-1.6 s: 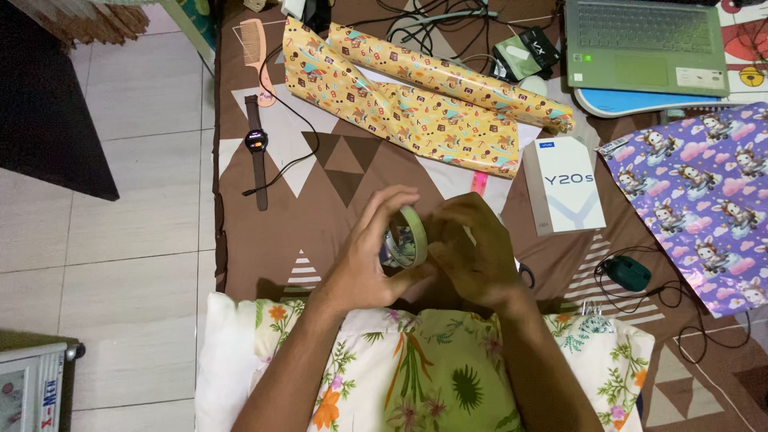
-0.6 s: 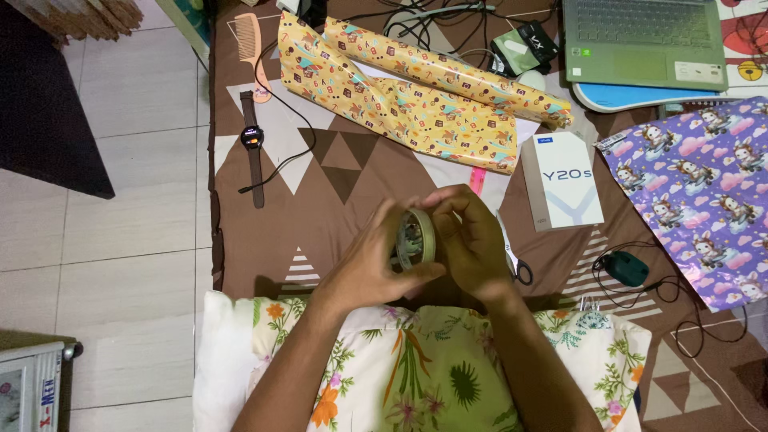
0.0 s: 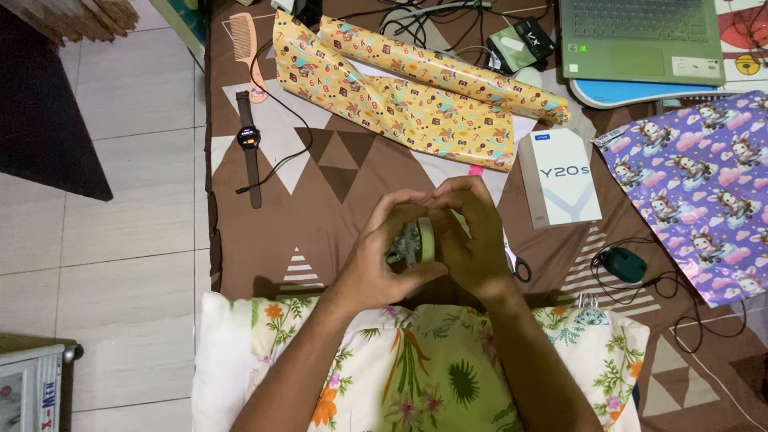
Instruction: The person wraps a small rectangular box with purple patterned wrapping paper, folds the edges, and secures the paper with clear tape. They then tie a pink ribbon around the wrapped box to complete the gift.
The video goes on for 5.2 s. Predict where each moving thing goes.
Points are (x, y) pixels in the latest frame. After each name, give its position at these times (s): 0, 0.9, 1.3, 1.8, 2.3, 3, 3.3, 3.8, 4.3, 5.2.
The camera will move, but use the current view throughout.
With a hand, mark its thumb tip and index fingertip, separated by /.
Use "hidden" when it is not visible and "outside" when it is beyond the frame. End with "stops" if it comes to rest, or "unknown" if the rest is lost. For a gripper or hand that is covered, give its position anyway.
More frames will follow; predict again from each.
clear tape roll: (418, 242) (384, 222) (348, 236) (344, 252) (375, 268) (387, 278) (390, 277) (388, 280) (372, 271) (375, 259)
black-handled scissors: (514, 258) (505, 237) (515, 232) (507, 212) (489, 256) (469, 257) (465, 255) (467, 255) (524, 226) hidden
left hand: (441, 274)/(429, 209) (410, 251)/(392, 186) (387, 260)/(371, 190) (386, 277)/(384, 199) (407, 301)/(413, 226) (421, 303)/(425, 238) (420, 301)/(429, 239) (421, 304)/(429, 234) (409, 306)/(408, 198) (427, 285)/(412, 214)
right hand: (437, 211)/(435, 206) (502, 261)/(512, 247) (528, 248)/(539, 235) (538, 238)/(525, 207) (532, 283)/(499, 231) (515, 279)/(477, 231) (520, 284)/(478, 229) (515, 283)/(479, 237) (539, 246)/(540, 221) (425, 224)/(423, 217)

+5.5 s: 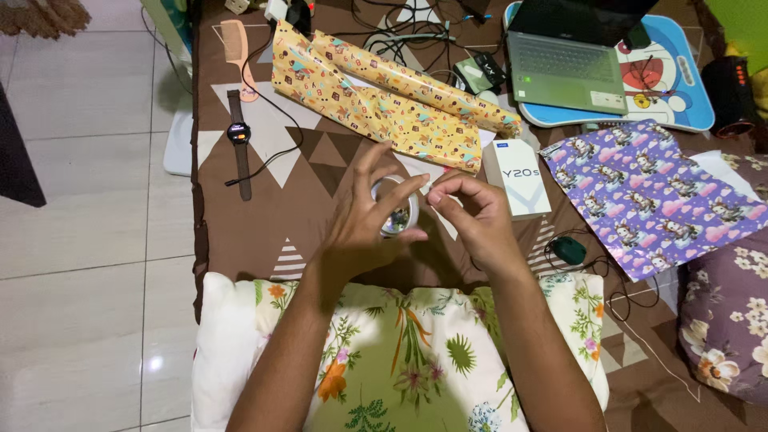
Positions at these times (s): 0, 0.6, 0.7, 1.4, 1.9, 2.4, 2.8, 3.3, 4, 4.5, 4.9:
clear tape roll: (394, 206) (313, 229) (304, 231) stops
small box wrapped in purple paper: (395, 221) (395, 221) (386, 209) (386, 206) (379, 209) (380, 206) (379, 206) (380, 205) (390, 207) (400, 205) (401, 207)
left hand: (428, 236)/(423, 176) (331, 245)/(325, 206) (342, 241)/(345, 209) (361, 223)/(366, 210) (369, 243)/(377, 217) (367, 238)/(378, 213) (364, 239)/(384, 220) (367, 235)/(388, 217) (378, 244)/(393, 229) (373, 245)/(399, 227) (377, 251)/(401, 233)
right hand: (436, 199)/(434, 200) (402, 242)/(396, 247) (395, 246)/(389, 250) (393, 242)/(389, 245) (393, 246)/(390, 247) (405, 228)/(399, 234) (408, 224)/(403, 229) (415, 220)/(410, 222) stops

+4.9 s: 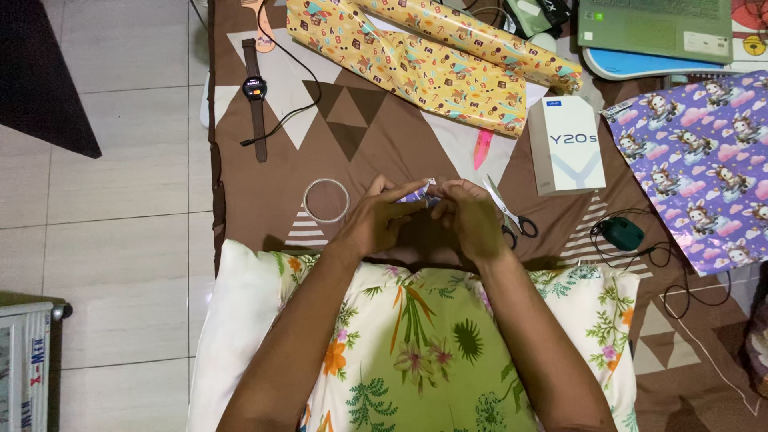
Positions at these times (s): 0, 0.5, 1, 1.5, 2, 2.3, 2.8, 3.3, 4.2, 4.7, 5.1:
small box wrapped in purple paper: (415, 193) (408, 191) (413, 192) (418, 187) (418, 188) (418, 189) (418, 190) (419, 191) (423, 177) (423, 193) (427, 187)
left hand: (403, 221)/(430, 202) (394, 217)/(424, 201) (401, 213)/(412, 193) (404, 213)/(415, 194) (405, 216)/(415, 193) (405, 216)/(417, 194) (404, 216)/(415, 194) (404, 218)/(415, 198) (415, 203)/(412, 180) (404, 193)/(400, 156) (406, 186)/(387, 138)
right hand: (451, 184)/(437, 187) (439, 193)/(435, 197) (436, 197)/(435, 204) (427, 198)/(420, 206) (424, 200)/(418, 207) (423, 201)/(418, 208) (420, 199)/(420, 214) (419, 199)/(420, 215) (428, 197)/(435, 199) (456, 187)/(476, 141) (443, 196)/(476, 141)

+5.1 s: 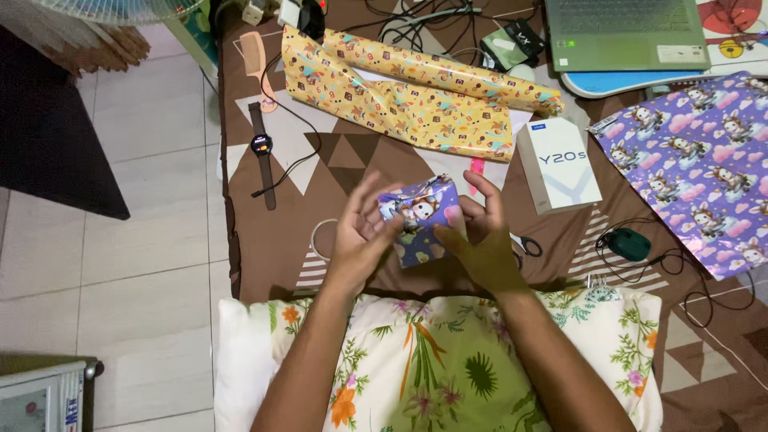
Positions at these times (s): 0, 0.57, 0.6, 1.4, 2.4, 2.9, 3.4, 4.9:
small box wrapped in purple paper: (422, 221) (430, 218) (430, 218) (430, 223) (424, 217) (423, 203) (401, 220) (388, 208)
pink ribbon: (475, 172) (475, 172) (475, 172) (475, 172) (475, 172) (475, 172) (475, 172) (491, 147)
left hand: (402, 222)/(382, 179) (411, 246)/(402, 202) (411, 246)/(403, 203) (406, 250)/(402, 203) (389, 202)/(391, 179) (407, 217)/(378, 177) (395, 221)/(358, 192) (410, 205)/(410, 195)
right hand: (437, 228)/(465, 174) (448, 237)/(459, 208) (448, 238)/(458, 212) (452, 246)/(461, 212) (454, 208)/(468, 170) (443, 219)/(449, 183) (462, 210)/(473, 196) (501, 133)/(491, 138)

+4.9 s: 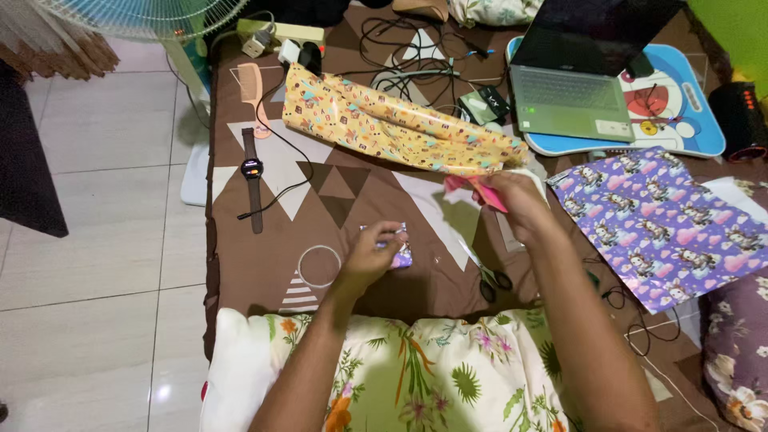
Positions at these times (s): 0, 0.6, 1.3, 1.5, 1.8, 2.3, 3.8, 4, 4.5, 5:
pink ribbon: (478, 190) (426, 277) (428, 220) (420, 208) (474, 263) (452, 254) (394, 294) (387, 299) stops
left hand: (406, 235)/(405, 227) (416, 261)/(432, 236) (339, 214)/(342, 178) (331, 197)/(318, 176) (307, 195)/(312, 188) (449, 251)/(447, 214) (431, 252)/(438, 261) (423, 249)/(433, 255) (427, 252)/(431, 257) (411, 237)/(420, 242)
right hand: (485, 180)/(477, 183) (442, 269)/(439, 270) (501, 238)/(495, 237) (507, 226)/(503, 223) (499, 224)/(496, 224) (470, 224)/(472, 220) (472, 232)/(475, 221) (478, 244)/(468, 234) (465, 243)/(485, 228) (463, 236)/(473, 207)

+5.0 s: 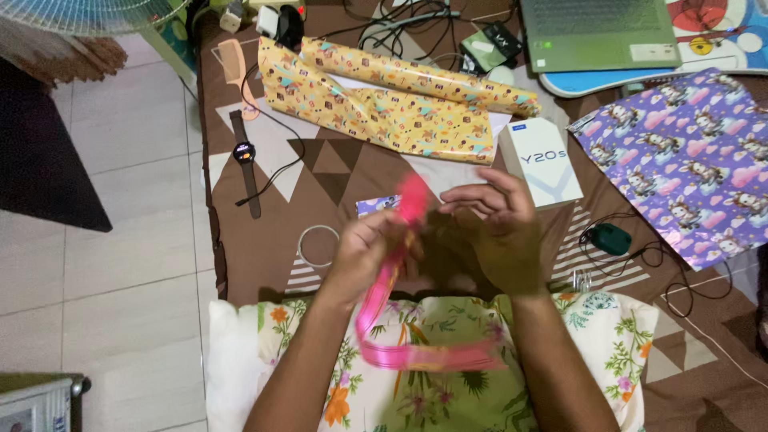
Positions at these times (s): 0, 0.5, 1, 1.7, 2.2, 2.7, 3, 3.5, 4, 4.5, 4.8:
pink ribbon: (377, 295) (322, 261) (283, 225) (305, 232) (366, 211) (392, 186) (394, 209) (367, 204) (357, 203) (361, 204) (369, 203)
left hand: (400, 223)/(412, 226) (232, 197)/(236, 183) (208, 206)/(212, 190) (219, 198)/(216, 182) (328, 185)/(380, 179) (292, 191)/(345, 185) (396, 208)/(408, 199) (337, 191)/(346, 178) (339, 193)/(341, 178) (349, 196)/(350, 180) (401, 229)/(369, 164)
right hand: (458, 218)/(467, 183) (422, 269)/(396, 274) (394, 301)/(373, 288) (380, 300)/(373, 299) (423, 241)/(417, 242) (429, 219)/(425, 233) (420, 238)/(420, 243) (435, 224)/(425, 218) (427, 238)/(412, 228) (420, 242)/(412, 242) (424, 233)/(429, 239)

